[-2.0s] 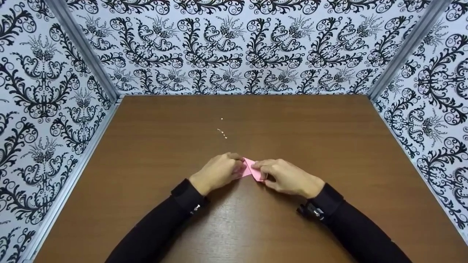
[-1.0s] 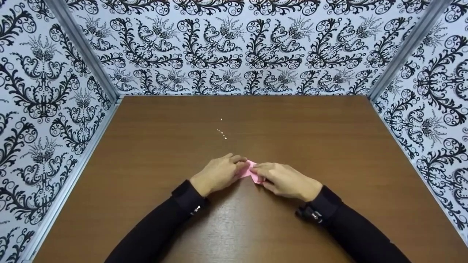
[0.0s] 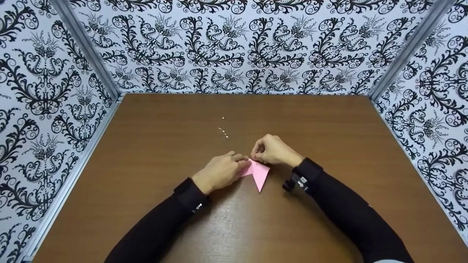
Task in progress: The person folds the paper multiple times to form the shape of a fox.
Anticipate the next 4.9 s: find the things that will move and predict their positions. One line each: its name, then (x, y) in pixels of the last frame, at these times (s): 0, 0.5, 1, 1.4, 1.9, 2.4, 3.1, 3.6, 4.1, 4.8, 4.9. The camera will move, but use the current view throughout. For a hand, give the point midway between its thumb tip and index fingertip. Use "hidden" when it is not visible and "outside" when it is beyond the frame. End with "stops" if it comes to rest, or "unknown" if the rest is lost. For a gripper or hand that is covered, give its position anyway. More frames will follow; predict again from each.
pink origami paper: (254, 169) (253, 169) (253, 168) (254, 169) (255, 169) (252, 168) (246, 166) stops
left hand: (248, 170) (248, 170) (247, 170) (247, 170) (246, 170) (249, 169) (238, 163) (225, 163) (228, 164) (236, 165) (238, 168)
right hand: (255, 159) (252, 160) (259, 164) (268, 169) (272, 170) (261, 166) (257, 173) stops

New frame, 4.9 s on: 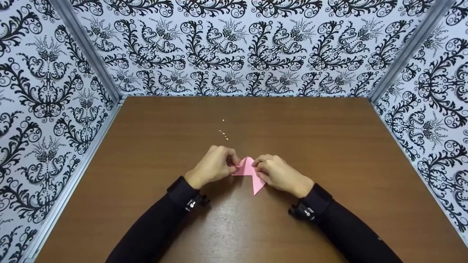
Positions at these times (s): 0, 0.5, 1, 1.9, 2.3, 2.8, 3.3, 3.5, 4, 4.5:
left hand: (239, 170) (244, 178) (245, 183) (246, 185) (246, 187) (249, 186) (250, 186) (249, 186) (246, 172) (244, 169)

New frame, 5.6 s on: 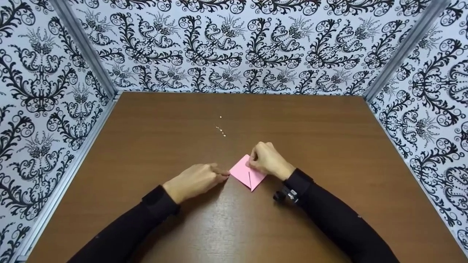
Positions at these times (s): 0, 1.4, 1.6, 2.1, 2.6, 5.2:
pink origami paper: (247, 172) (248, 172) (249, 171) (248, 170) (250, 165) (251, 157)
left hand: (226, 180) (249, 195) (249, 194) (249, 194) (251, 191) (244, 170)
right hand: (250, 166) (249, 161) (248, 159) (249, 158) (252, 153) unknown

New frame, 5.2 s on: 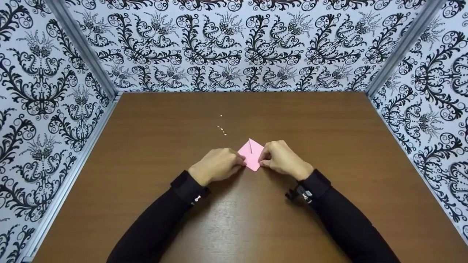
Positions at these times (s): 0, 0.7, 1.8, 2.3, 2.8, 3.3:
left hand: (245, 168) (243, 170) (244, 170) (250, 178) (250, 177) (243, 169)

